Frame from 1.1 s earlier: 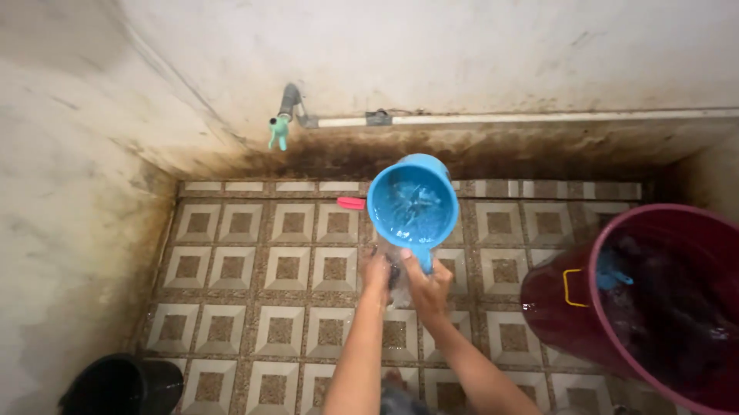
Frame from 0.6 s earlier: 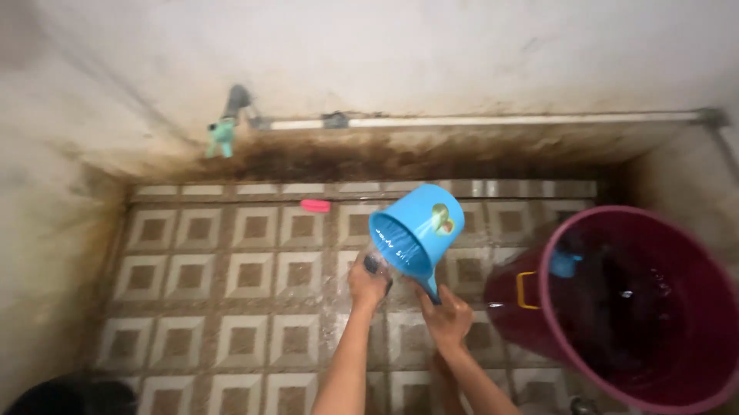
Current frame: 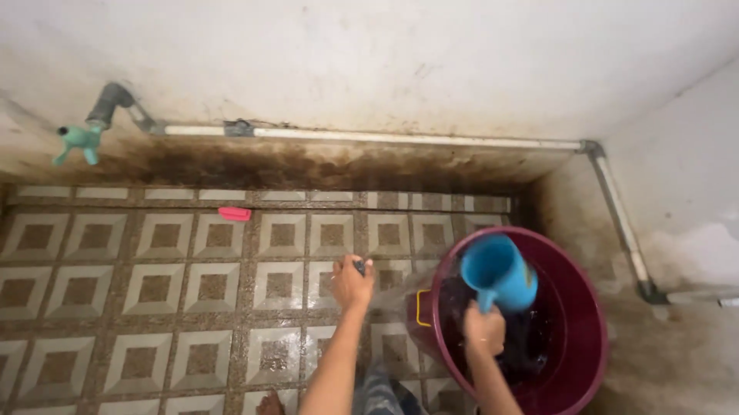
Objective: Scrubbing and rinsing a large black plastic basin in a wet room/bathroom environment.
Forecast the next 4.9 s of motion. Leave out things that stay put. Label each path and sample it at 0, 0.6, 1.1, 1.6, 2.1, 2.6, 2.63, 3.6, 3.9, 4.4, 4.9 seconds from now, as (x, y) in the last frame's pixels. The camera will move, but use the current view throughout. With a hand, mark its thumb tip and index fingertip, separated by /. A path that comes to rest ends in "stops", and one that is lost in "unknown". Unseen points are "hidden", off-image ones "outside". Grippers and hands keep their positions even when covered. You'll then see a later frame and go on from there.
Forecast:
dark steel wool scrubber: (360, 267) (249, 346) outside outside hidden hidden hidden hidden hidden hidden hidden
left hand: (369, 261)/(356, 259) (266, 349)/(243, 332) outside outside outside outside outside outside outside outside outside
right hand: (471, 300)/(479, 303) (297, 317)/(293, 299) outside outside outside outside outside outside outside outside outside

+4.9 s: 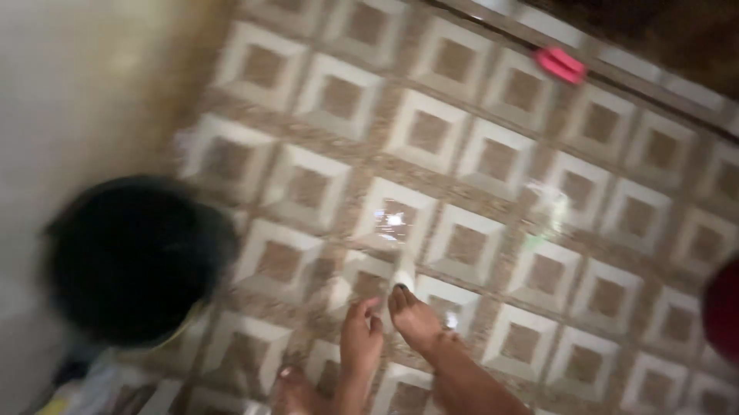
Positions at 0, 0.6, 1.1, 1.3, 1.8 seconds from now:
white bottle with black cap: (402, 280) (173, 388) outside outside hidden
left hand: (376, 317)/(375, 299) (227, 402)/(222, 388) (197, 412)/(180, 395) (241, 377)/(227, 358) (425, 270)/(426, 246)
right hand: (403, 312)/(396, 297) (257, 362)/(245, 353) (231, 373)/(206, 353) (322, 322)/(312, 302) (525, 254)/(528, 233)

